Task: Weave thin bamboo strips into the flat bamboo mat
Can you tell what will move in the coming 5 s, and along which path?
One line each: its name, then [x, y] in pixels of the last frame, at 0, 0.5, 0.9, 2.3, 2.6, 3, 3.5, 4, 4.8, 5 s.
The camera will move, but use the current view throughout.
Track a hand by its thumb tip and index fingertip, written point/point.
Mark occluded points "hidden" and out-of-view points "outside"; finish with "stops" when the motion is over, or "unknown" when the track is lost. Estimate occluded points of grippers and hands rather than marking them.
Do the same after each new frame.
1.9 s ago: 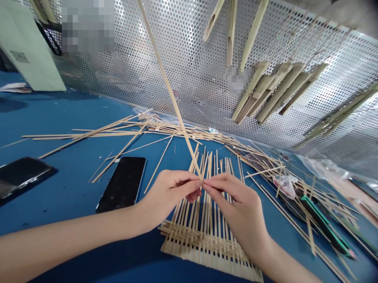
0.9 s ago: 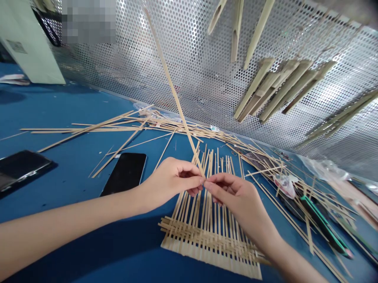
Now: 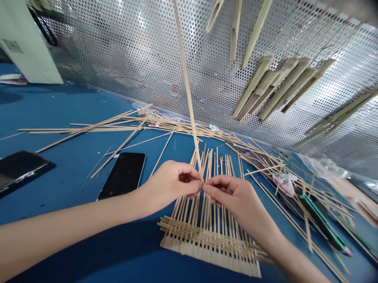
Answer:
long thin bamboo strip: [188, 90] [189, 93] [191, 97] [150, 257] hidden hidden outside outside outside outside
left hand: [202, 185]/[203, 190] [200, 190]/[201, 195] [198, 195]/[197, 202] unknown
right hand: [203, 187]/[202, 190] [203, 189]/[202, 195] [202, 194]/[202, 201] unknown

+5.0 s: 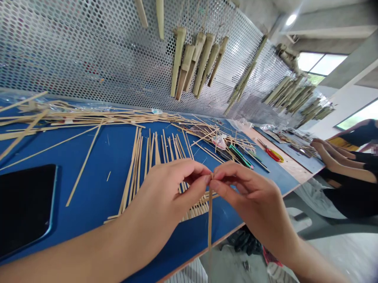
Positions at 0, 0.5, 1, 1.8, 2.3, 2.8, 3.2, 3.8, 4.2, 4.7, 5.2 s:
long thin bamboo strip: [210, 222] [213, 226] [207, 229] [207, 227] [206, 227] [199, 230] [194, 234] [203, 227] [206, 228] [207, 221] [207, 221]
left hand: [209, 177]/[213, 186] [209, 177]/[212, 185] [204, 175]/[209, 181] [203, 172]/[205, 178] [206, 171]/[207, 180] [203, 177]/[204, 189] [202, 183]/[204, 195] [204, 176]/[210, 184] [204, 178]/[209, 185] [202, 170]/[205, 173] [204, 175]/[207, 180]
right hand: [211, 182]/[214, 185] [212, 182]/[214, 186] [206, 178]/[209, 181] [205, 175]/[208, 177] [205, 172]/[208, 172] [203, 181]/[208, 177] [207, 181]/[212, 181] [206, 179]/[212, 176] [207, 178]/[210, 179] [204, 177]/[207, 175] [205, 176]/[208, 176]

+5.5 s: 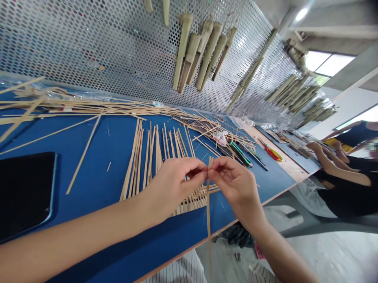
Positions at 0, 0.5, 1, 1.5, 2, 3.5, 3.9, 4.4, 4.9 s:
long thin bamboo strip: [209, 218] [207, 218] [205, 216] [203, 213] [203, 213] [203, 201] [202, 205] [200, 205] [196, 206]
left hand: [206, 173]/[208, 181] [203, 171]/[204, 179] [200, 168]/[201, 174] [198, 163]/[200, 167] [198, 170]/[196, 180] [201, 164]/[199, 172] [200, 167]/[200, 175] [196, 165]/[199, 172] [195, 166]/[195, 175]
right hand: [208, 171]/[212, 171] [206, 172]/[209, 172] [202, 169]/[204, 169] [198, 167]/[203, 166] [199, 171]/[204, 169] [199, 160]/[201, 157] [199, 169]/[202, 163] [199, 165]/[203, 164] [197, 166]/[202, 166]

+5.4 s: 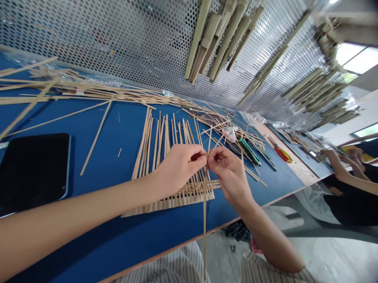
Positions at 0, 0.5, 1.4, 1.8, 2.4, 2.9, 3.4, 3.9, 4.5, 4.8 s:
long thin bamboo strip: [205, 200] [206, 200] [207, 188] [210, 185] [210, 178] [206, 174] [205, 176] [205, 174] [209, 171] [209, 170]
left hand: [206, 158]/[206, 167] [205, 161]/[205, 170] [205, 146]/[204, 155] [211, 164]/[210, 169] [208, 161]/[206, 168] [205, 161]/[207, 169] [203, 162]/[204, 171] [204, 159]/[204, 167] [210, 163]/[207, 171] [208, 166]/[207, 176]
right hand: [207, 159]/[211, 158] [207, 163]/[211, 163] [207, 162]/[213, 151] [213, 151]/[217, 144] [209, 157]/[212, 151] [206, 161]/[211, 159] [205, 164]/[210, 163] [204, 160]/[209, 162] [208, 160]/[212, 156] [207, 158]/[210, 154]

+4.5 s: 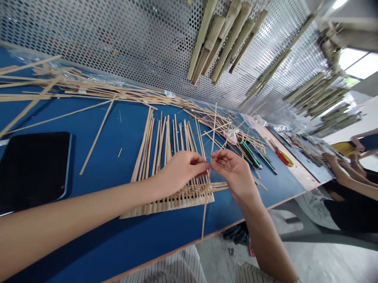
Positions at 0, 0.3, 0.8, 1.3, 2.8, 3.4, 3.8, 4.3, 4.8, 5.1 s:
long thin bamboo strip: [209, 174] [209, 172] [207, 162] [208, 160] [206, 159] [209, 155] [205, 151] [209, 147] stops
left hand: [211, 166]/[207, 174] [209, 169]/[207, 178] [205, 165]/[206, 172] [205, 164]/[206, 171] [204, 163]/[204, 171] [207, 171]/[205, 179] [204, 166]/[204, 174] [204, 170]/[202, 176] [203, 176]/[204, 182] [206, 173]/[204, 180]
right hand: [209, 163]/[213, 158] [208, 161]/[211, 156] [205, 167]/[209, 163] [206, 164]/[210, 163] [208, 165]/[212, 166] [213, 155]/[217, 158] [216, 155]/[219, 158] [206, 163]/[208, 161] [207, 164]/[209, 164] [209, 165]/[212, 165]

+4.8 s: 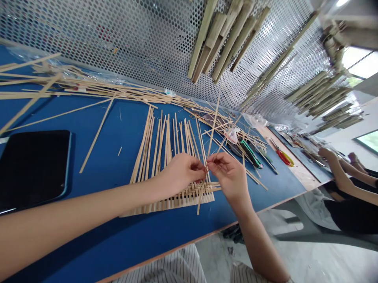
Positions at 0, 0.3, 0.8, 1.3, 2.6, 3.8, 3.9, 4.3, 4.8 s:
long thin bamboo strip: [210, 147] [208, 147] [212, 145] [212, 145] [178, 36] [183, 58] [194, 55] [173, 64] [167, 65]
left hand: [203, 175]/[204, 181] [205, 172]/[204, 179] [204, 171]/[202, 178] [204, 173]/[201, 180] [176, 104]/[180, 118] [177, 115]/[177, 131] [179, 110]/[179, 119] [176, 112]/[173, 116] [169, 107]/[167, 115]
right hand: [207, 163]/[209, 163] [209, 164]/[212, 164] [206, 164]/[208, 164] [205, 169]/[207, 167] [179, 104]/[179, 103] [181, 115]/[182, 118] [179, 117]/[181, 119] [170, 123]/[170, 123] [167, 115]/[168, 122]

